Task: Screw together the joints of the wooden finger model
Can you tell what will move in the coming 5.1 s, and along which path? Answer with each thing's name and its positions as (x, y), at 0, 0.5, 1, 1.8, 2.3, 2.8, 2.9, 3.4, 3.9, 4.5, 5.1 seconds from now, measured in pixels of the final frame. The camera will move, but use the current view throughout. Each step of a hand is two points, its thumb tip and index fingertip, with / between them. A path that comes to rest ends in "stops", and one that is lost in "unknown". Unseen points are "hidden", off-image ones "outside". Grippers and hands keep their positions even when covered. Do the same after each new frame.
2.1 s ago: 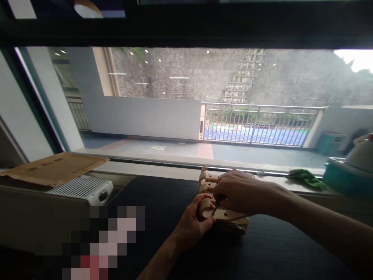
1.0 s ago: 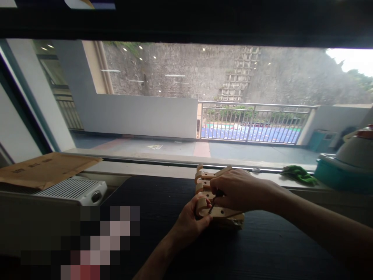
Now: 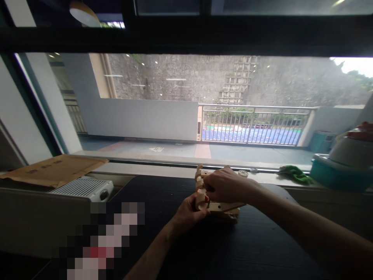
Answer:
small dark screwdriver: (210, 198) outside (232, 275) outside (225, 277) outside (227, 279) (230, 279) outside outside outside
wooden finger model: (216, 202) (236, 273) (241, 277) outside (240, 277) (241, 279) (240, 275) (241, 278) outside (241, 278) outside
left hand: (211, 213)/(209, 203) outside/(222, 272) outside/(219, 269) outside/(220, 278) outside/(220, 275) outside/(219, 276) outside/(218, 273) outside/(219, 276) outside/(221, 279) outside/(220, 274) outside
right hand: (209, 192)/(210, 193) outside outside/(227, 255) outside/(222, 267) (218, 268)/(218, 249) (221, 261)/(224, 250) (219, 263)/(225, 252) (222, 259)/(224, 247) (225, 268)/(227, 255) (221, 271)/(224, 257) (226, 264)/(231, 259)

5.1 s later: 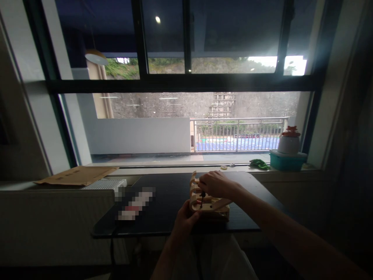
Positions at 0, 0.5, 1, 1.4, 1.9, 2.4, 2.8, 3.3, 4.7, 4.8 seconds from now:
small dark screwdriver: (203, 194) (201, 194) (202, 194) (201, 195) (201, 198) (201, 198) (201, 205) (201, 201) stops
left hand: (202, 211)/(201, 204) (202, 211)/(200, 202) (202, 211)/(200, 203) (201, 212)/(199, 204) (201, 214)/(199, 206) (201, 213)/(199, 207) (200, 221)/(198, 213) (202, 218)/(198, 210) stops
right hand: (199, 184)/(203, 189) (199, 189)/(199, 189) (199, 189)/(200, 190) (197, 187)/(203, 189) (196, 191)/(199, 192) (199, 198)/(201, 197) (197, 203)/(203, 204) (198, 198)/(201, 197) stops

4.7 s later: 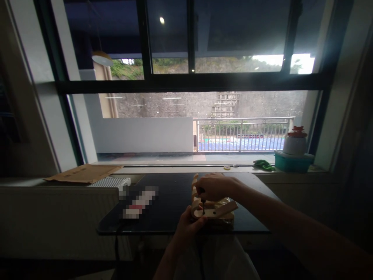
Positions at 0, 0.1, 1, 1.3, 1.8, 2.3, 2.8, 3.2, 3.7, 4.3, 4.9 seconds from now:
right hand: (203, 196)/(200, 196) (202, 197)/(202, 197) (201, 197)/(204, 196) (202, 196)/(200, 196) (201, 197)/(200, 196) (201, 194)/(205, 194) (203, 194)/(203, 195) (203, 196)/(205, 197) (195, 190)/(199, 191) (198, 195)/(201, 195) (201, 196)/(203, 196)

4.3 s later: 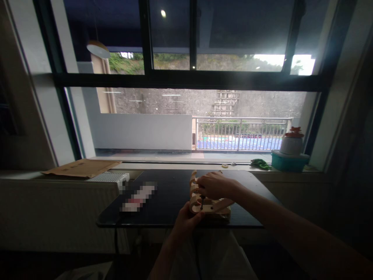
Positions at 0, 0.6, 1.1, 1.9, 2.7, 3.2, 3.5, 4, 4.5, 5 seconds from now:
right hand: (197, 191)/(199, 190) (199, 191)/(200, 191) (199, 191)/(200, 191) (200, 189)/(200, 192) (201, 189)/(199, 191) (200, 183)/(202, 186) (197, 189)/(197, 192) (195, 184)/(200, 187) (199, 185)/(202, 188) (197, 188)/(197, 191)

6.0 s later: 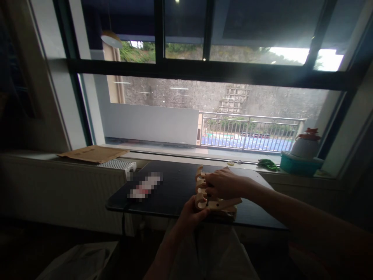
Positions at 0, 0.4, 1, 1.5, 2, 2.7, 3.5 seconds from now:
small dark screwdriver: (208, 193) (206, 193) (206, 192) (207, 192) (207, 192) (209, 188) (213, 181)
wooden finger model: (215, 198) (215, 197) (215, 197) (216, 197) (216, 197) (216, 194) (216, 183)
left hand: (210, 209)/(205, 203) (210, 210)/(204, 203) (210, 208)/(204, 202) (210, 207)/(204, 202) (210, 206)/(204, 202) (211, 201)/(206, 196) (211, 195)/(207, 193)
right hand: (207, 189)/(209, 187) (207, 192)/(209, 193) (208, 190)/(210, 192) (209, 190)/(212, 191) (207, 191)/(207, 192) (210, 186)/(210, 186) (213, 179)/(221, 181)

